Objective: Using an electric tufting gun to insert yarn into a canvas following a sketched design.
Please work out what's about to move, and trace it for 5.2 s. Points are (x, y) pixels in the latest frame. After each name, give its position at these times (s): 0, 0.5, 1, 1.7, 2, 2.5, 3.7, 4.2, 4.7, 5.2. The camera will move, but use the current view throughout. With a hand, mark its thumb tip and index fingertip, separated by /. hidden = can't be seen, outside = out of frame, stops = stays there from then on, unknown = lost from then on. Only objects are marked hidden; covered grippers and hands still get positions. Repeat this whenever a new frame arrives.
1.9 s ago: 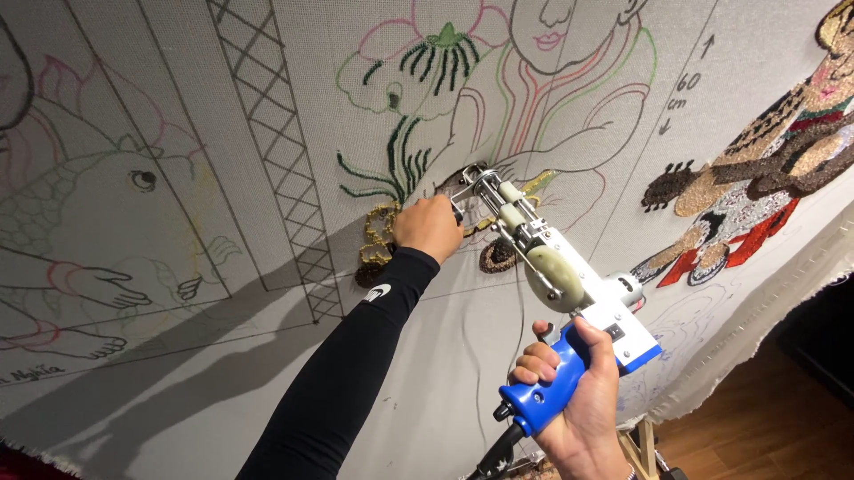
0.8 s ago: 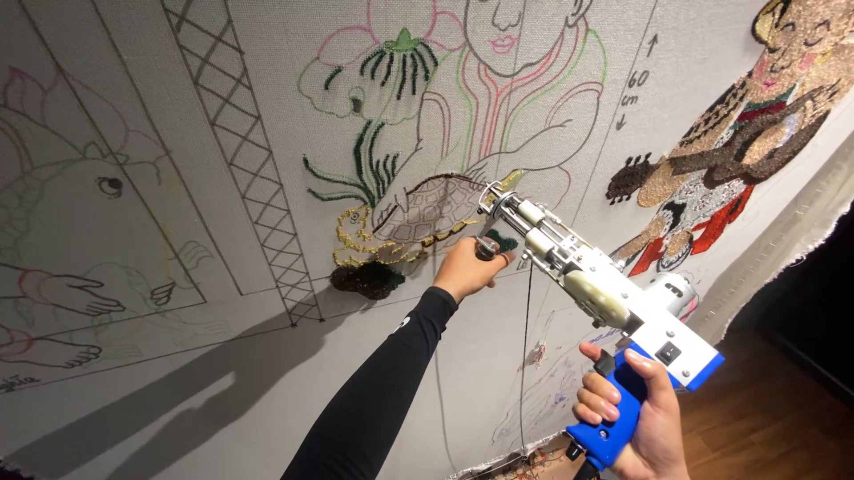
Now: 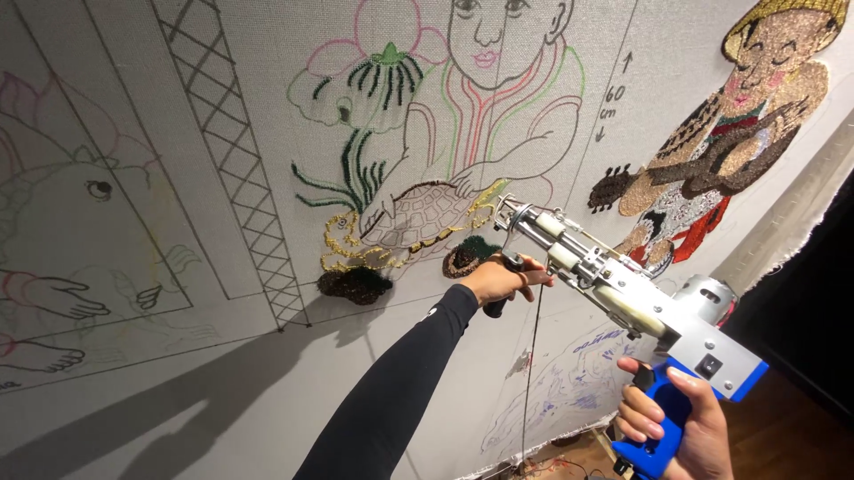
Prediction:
blue and silver tufting gun: (640, 301) (550, 282) (418, 308) (429, 322) stops
left hand: (532, 280)/(540, 271) (456, 283)/(462, 279) (342, 325)/(339, 339) (350, 335)/(345, 343) (349, 334)/(345, 339) (351, 336)/(345, 346) (349, 334)/(347, 342) (351, 337)/(348, 340) (352, 339)/(350, 345) (353, 340)/(351, 350)
right hand: (673, 372)/(619, 365) (608, 327)/(559, 334) (480, 229)/(467, 217) (415, 241)/(409, 206) (412, 240)/(406, 202) (429, 239)/(433, 201) (436, 232)/(442, 195) (434, 236)/(438, 198) (440, 234)/(441, 198) (443, 235)/(446, 195)

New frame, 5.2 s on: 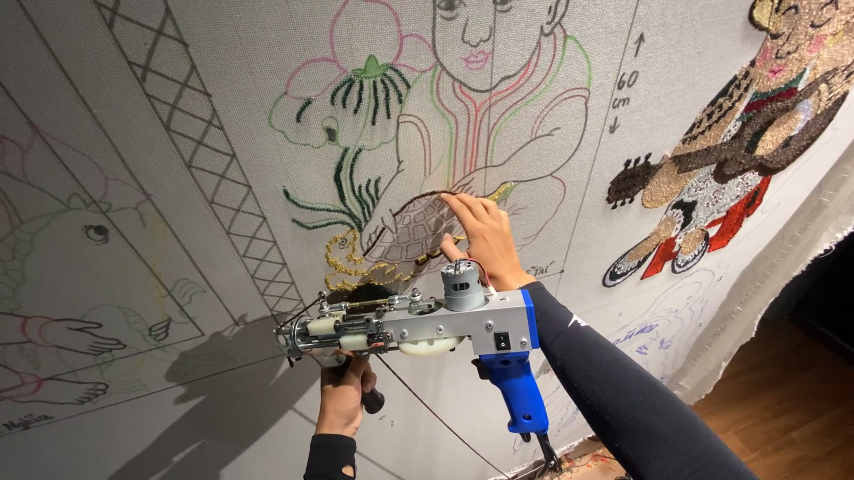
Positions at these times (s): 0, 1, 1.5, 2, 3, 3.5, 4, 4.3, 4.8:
blue and silver tufting gun: (438, 324) (505, 294) (348, 290) (442, 319) (536, 317) (581, 326) (615, 337) (617, 344) (617, 336)
dark brown yarn strand: (438, 417) (460, 373) hidden hidden (497, 402) stops
left hand: (364, 351)/(362, 361) (412, 316)/(404, 324) (279, 328)/(278, 337) (356, 345)/(354, 349) (443, 327)/(446, 332) (485, 332)/(479, 339) (511, 336)/(508, 342) (525, 329)/(518, 337) (509, 325)/(519, 328)
right hand: (446, 238)/(446, 197) (487, 435)/(492, 438) unknown

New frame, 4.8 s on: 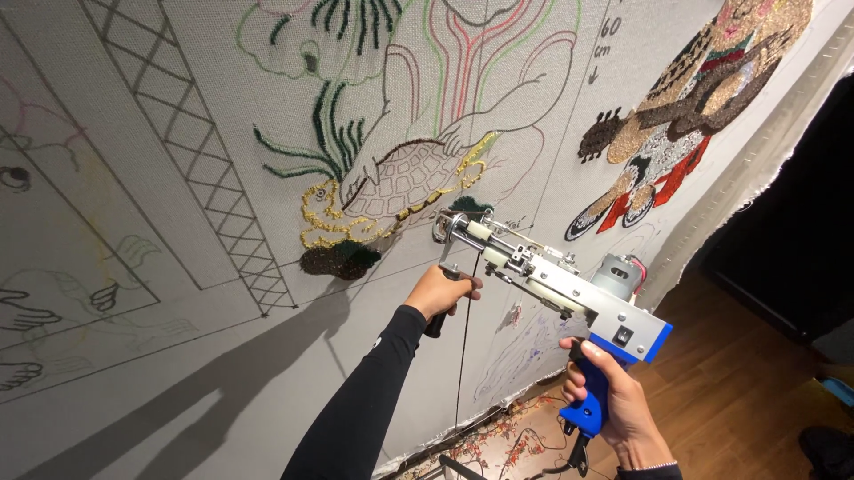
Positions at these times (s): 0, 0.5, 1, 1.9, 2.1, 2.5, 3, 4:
blue and silver tufting gun: (571, 288) (565, 282) (563, 280) (562, 283) (560, 283) (554, 287) (547, 283) (539, 278)
left hand: (469, 283)/(478, 286) (474, 281)/(474, 287) (475, 283)/(472, 290) (478, 281)/(468, 292) (475, 283)/(466, 294) (467, 285)/(460, 296) (461, 284)/(456, 295) (458, 276)/(451, 289)
right hand: (588, 346)/(562, 344) (584, 338)/(558, 337) (584, 336)/(557, 335) (582, 338)/(554, 337) (580, 340)/(553, 338) (574, 344)/(547, 342) (568, 339)/(542, 339) (557, 333)/(531, 333)

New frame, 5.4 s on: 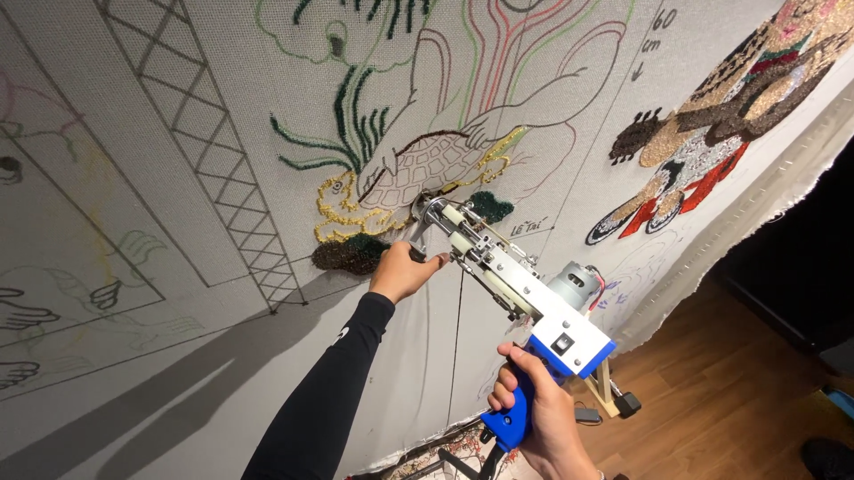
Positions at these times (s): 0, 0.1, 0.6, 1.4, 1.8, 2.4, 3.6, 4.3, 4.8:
blue and silver tufting gun: (527, 288) (527, 287) (527, 285) (529, 282) (529, 283) (532, 279) (535, 275) stops
left hand: (446, 259)/(421, 269) (445, 258)/(415, 264) (431, 257)/(417, 261) (426, 253)/(409, 253) (426, 255)/(411, 256) (430, 252)/(416, 254) (433, 248)/(418, 249) (437, 248)/(421, 247) (438, 245)/(425, 250)
right hand: (517, 352)/(498, 348) (517, 350)/(497, 346) (516, 346)/(500, 347) (517, 340)/(500, 339) (519, 340)/(502, 339) (522, 339)/(506, 338) (527, 338)/(511, 338) stops

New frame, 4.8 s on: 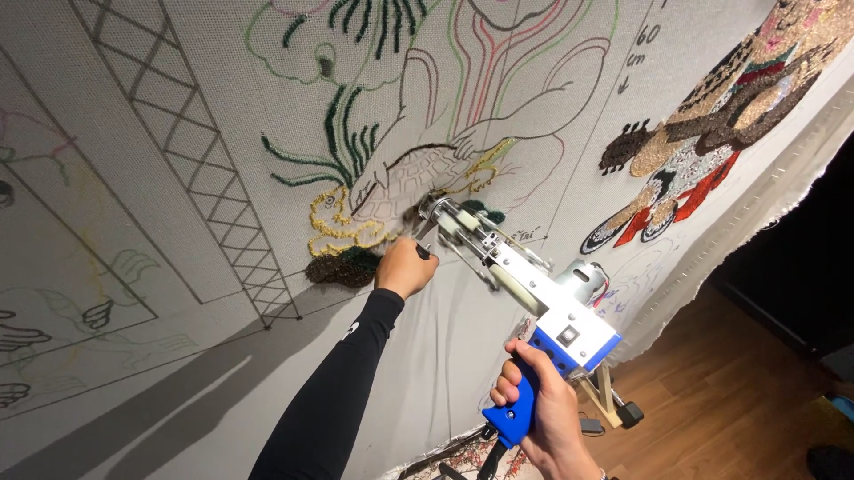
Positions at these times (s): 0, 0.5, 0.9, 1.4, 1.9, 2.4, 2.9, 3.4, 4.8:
left hand: (433, 258)/(421, 262) (437, 254)/(422, 257) (438, 252)/(422, 255) (439, 251)/(423, 255) (438, 251)/(424, 253) (440, 251)/(425, 252) (440, 251)/(426, 252) (440, 249)/(426, 250) (440, 245)/(426, 242)

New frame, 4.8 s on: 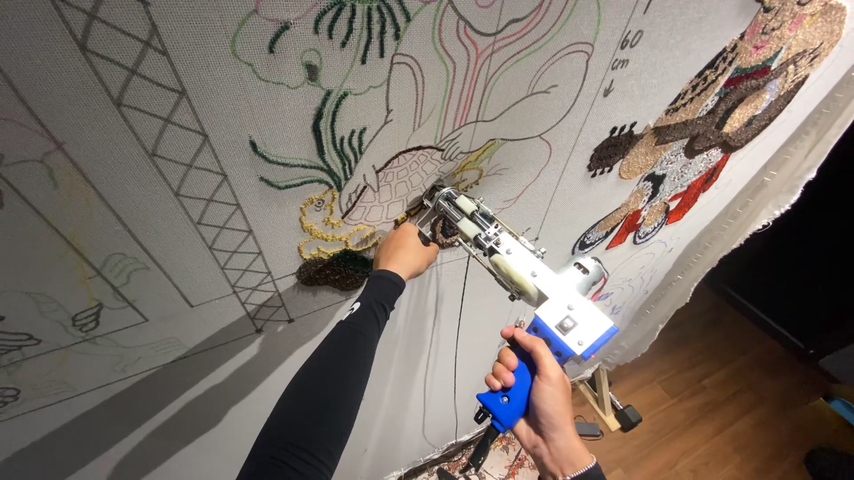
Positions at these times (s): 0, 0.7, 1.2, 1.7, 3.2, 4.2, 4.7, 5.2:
blue and silver tufting gun: (532, 273) (534, 272) (534, 272) (534, 271) (543, 272) (548, 271) stops
right hand: (521, 333)/(506, 335) (522, 332)/(505, 333) (524, 332)/(508, 334) (523, 331)/(506, 333) (526, 332)/(514, 333) (536, 328)/(519, 330) stops

